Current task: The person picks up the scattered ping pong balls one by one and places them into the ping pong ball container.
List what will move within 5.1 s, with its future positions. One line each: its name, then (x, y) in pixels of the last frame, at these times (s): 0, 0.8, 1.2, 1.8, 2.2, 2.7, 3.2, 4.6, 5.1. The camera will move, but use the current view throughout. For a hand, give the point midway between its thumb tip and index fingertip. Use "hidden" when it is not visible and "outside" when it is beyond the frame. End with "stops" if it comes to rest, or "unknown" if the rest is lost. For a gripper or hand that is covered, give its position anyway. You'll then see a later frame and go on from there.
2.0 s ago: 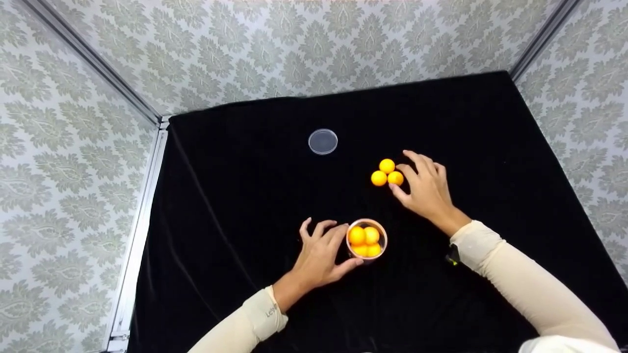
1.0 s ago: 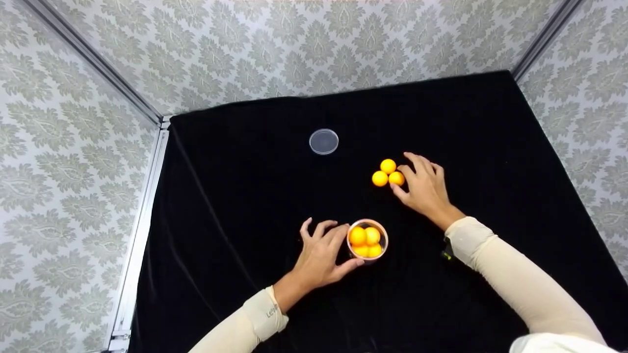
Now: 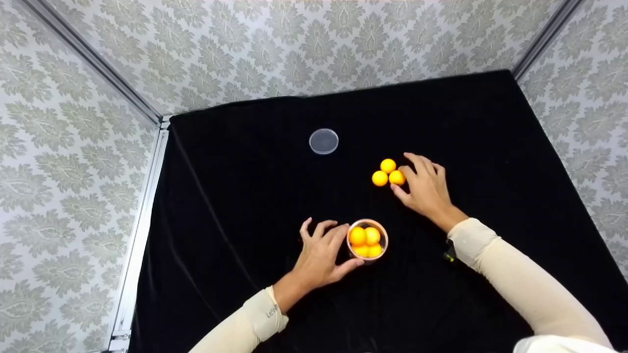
orange ping pong ball: (396, 178) (384, 190) (376, 202) (373, 217) (369, 225) (369, 229) (373, 248) stops
right hand: (390, 177) (378, 189) (369, 200) (367, 216) (364, 224) (364, 228) (365, 227) (365, 183) (370, 168)

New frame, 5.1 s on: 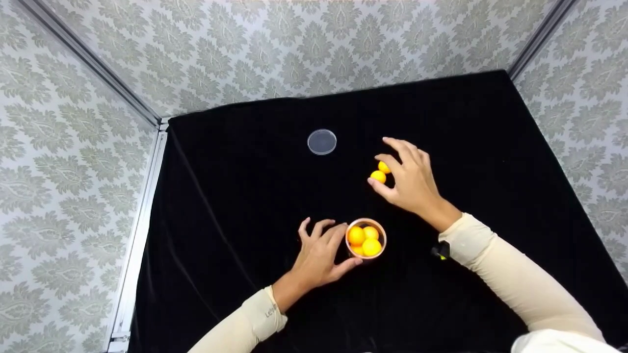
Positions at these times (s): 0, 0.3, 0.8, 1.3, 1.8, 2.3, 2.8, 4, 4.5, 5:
right hand: (368, 167) (372, 165) (376, 166) (380, 167) (378, 171) (375, 172) (372, 176) (373, 177) (375, 179) (375, 187)

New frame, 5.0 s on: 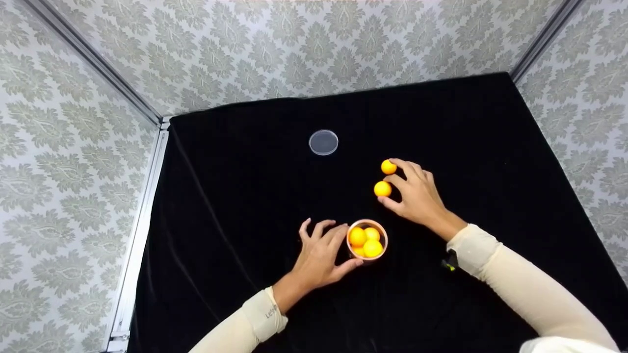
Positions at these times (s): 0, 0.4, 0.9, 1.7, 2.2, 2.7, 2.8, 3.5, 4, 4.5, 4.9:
orange ping pong ball: (383, 189) (377, 203) (374, 222) (372, 227) stops
right hand: (377, 188) (371, 202) (368, 222) (367, 226) (369, 221) (374, 196) (376, 189) (376, 156) (379, 151) (382, 153) (383, 159)

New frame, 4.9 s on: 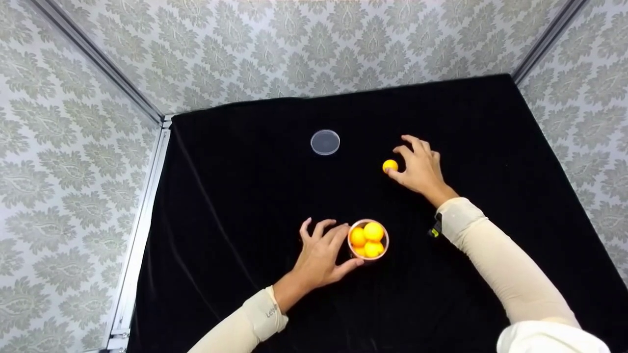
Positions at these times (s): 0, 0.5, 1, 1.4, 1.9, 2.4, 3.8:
orange ping pong ball: (391, 167) (391, 167) (391, 167) (391, 167) (389, 167) (378, 175) (360, 245)
right hand: (385, 160) (383, 164) (384, 166) (384, 168) (384, 169) (372, 177) (355, 245)

